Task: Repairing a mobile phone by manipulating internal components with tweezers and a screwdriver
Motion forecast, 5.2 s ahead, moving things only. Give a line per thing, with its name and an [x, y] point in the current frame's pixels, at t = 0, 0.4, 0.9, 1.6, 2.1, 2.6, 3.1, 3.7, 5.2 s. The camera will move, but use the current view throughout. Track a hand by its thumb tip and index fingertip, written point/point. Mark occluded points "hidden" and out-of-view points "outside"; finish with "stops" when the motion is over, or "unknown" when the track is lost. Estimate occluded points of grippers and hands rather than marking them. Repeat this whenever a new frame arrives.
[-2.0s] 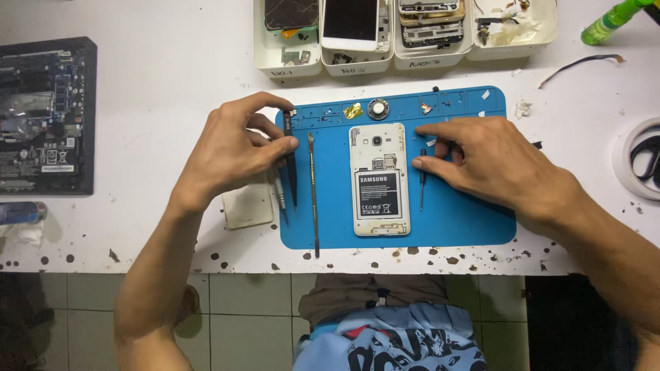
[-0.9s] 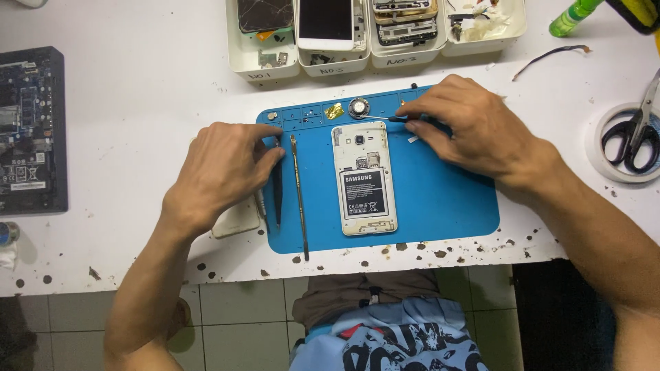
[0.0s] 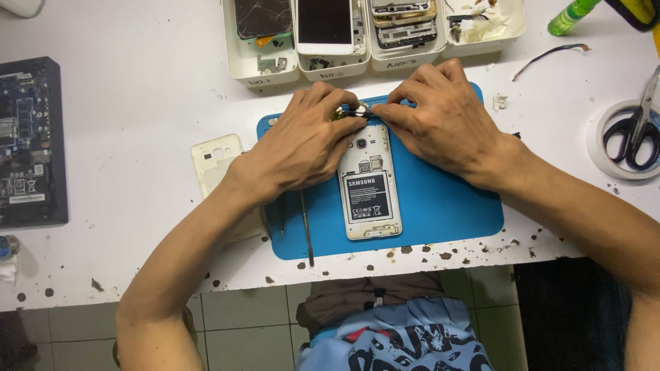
small black precision screwdriver: [379, 111] [397, 111] [384, 112] [403, 122] [394, 134] [394, 155] [392, 159] [390, 164] [388, 173]
left hand: [358, 137]/[365, 119] [353, 139]/[365, 119] [352, 141]/[365, 120] [329, 131]/[355, 103] [357, 252]/[360, 162] [357, 243]/[362, 161] stops
right hand: [382, 117]/[375, 103] [410, 122]/[402, 104] [393, 120]/[387, 105] [403, 137]/[393, 116] [398, 126]/[398, 107] [397, 151]/[401, 131] [395, 158]/[398, 138] [392, 171]/[395, 153] [390, 177]/[381, 162]

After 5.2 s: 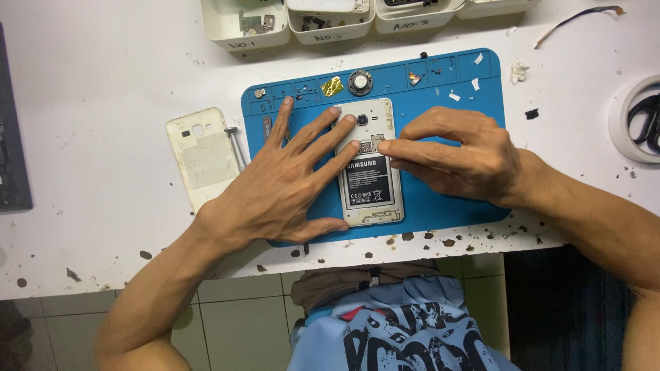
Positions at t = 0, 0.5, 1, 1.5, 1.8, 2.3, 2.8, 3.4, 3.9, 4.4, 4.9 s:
left hand: [352, 231]/[361, 143] [351, 232]/[361, 142] [352, 231]/[362, 142] [351, 232]/[360, 143] [349, 229]/[356, 141] [329, 172]/[349, 140] [320, 159]/[340, 140] [320, 157]/[337, 141] [324, 157]/[339, 142] [350, 153]/[356, 136] [375, 142]/[374, 142]
right hand: [394, 161]/[385, 144] [393, 163]/[399, 148] [393, 160]/[397, 147] [395, 157]/[394, 145] stops

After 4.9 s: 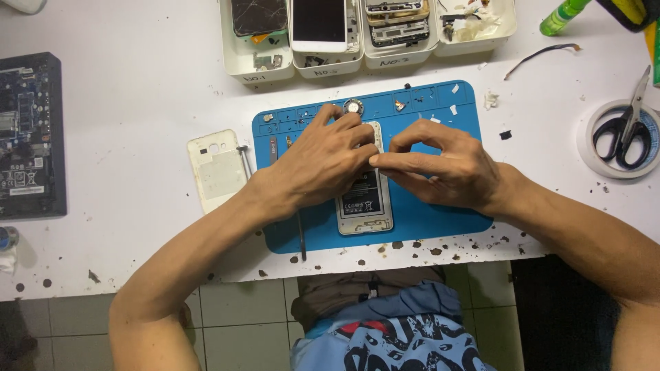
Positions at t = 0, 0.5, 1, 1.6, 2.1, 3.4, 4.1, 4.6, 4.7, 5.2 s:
left hand: [367, 158]/[365, 158] [322, 152]/[306, 160] [318, 174]/[341, 165] [322, 179]/[349, 184] stops

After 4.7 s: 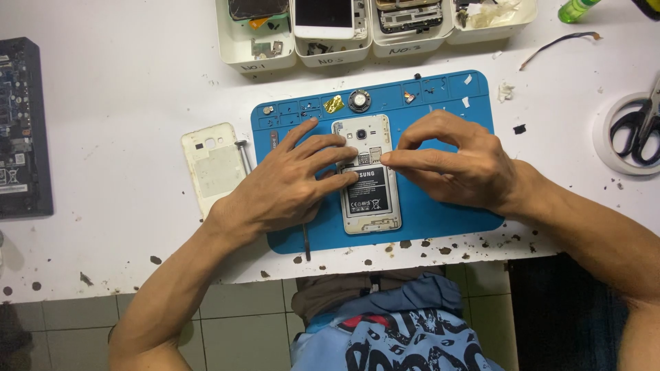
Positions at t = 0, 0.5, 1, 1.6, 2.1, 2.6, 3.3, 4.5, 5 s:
left hand: [329, 173]/[354, 181] [330, 174]/[355, 181] [328, 173]/[355, 181] [328, 173]/[355, 180] [328, 172]/[355, 178] [328, 173]/[355, 179] [319, 173]/[352, 174] [271, 119]/[280, 117] [270, 119]/[279, 117]
right hand: [399, 156]/[386, 162] [400, 158]/[384, 156] [399, 157]/[385, 163] [398, 162]/[382, 162] [400, 162]/[385, 162] [399, 164]/[386, 166] [400, 162]/[384, 162] [393, 165]/[389, 154] [396, 173]/[391, 156]

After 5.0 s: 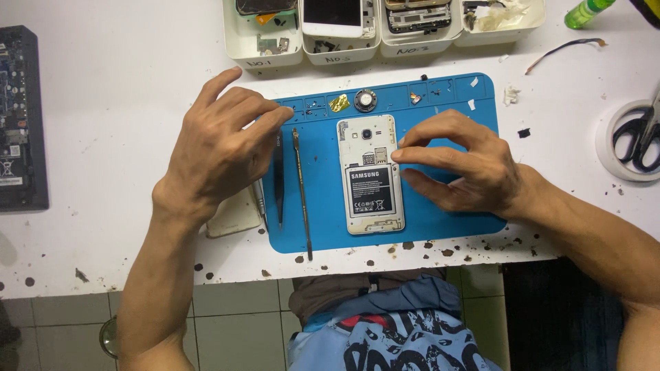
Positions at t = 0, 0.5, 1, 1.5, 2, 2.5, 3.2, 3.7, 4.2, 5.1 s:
small black precision screwdriver: [399, 165] [398, 165] [395, 166] [398, 163] [398, 161] [398, 162] [425, 149] stops
black tweezers: [278, 181] [278, 181] [278, 181] [278, 181] [282, 181] [281, 183] [296, 207] [376, 189] [405, 170] [451, 160]
left hand: [276, 116]/[286, 115] [276, 115]/[284, 111] [270, 135]/[290, 123] [278, 198]/[293, 194] [280, 198]/[271, 209] [284, 200]/[281, 202] [309, 214]/[324, 199] [370, 193]/[370, 174] [376, 149]/[384, 139] [351, 200]/[359, 162]
right hand: [403, 174]/[399, 157] [404, 167]/[399, 156] [399, 174]/[399, 157] [404, 173]/[400, 155] [404, 167]/[400, 154] [401, 172]/[400, 153] [421, 147]/[416, 120] [407, 189]/[396, 157] [409, 177]/[400, 170] [453, 175]/[438, 149]

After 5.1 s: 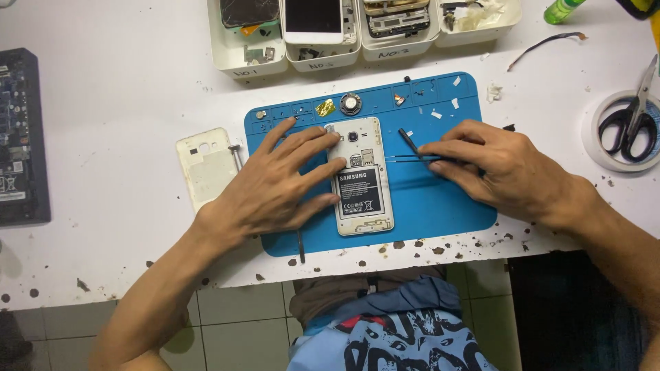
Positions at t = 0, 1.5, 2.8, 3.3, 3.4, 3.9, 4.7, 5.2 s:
left hand: [338, 201]/[344, 163] [337, 197]/[340, 168] [337, 199]/[340, 168] [337, 199]/[340, 168] [337, 200]/[340, 168] [337, 199]/[340, 168] [338, 197]/[339, 168] [337, 194]/[336, 174]
right hand: [437, 173]/[421, 148] [432, 171]/[417, 152] [429, 168]/[418, 151] [427, 167]/[420, 152] [426, 166]/[421, 151] [425, 165]/[420, 152] [429, 162]/[425, 147] [428, 160]/[425, 144]

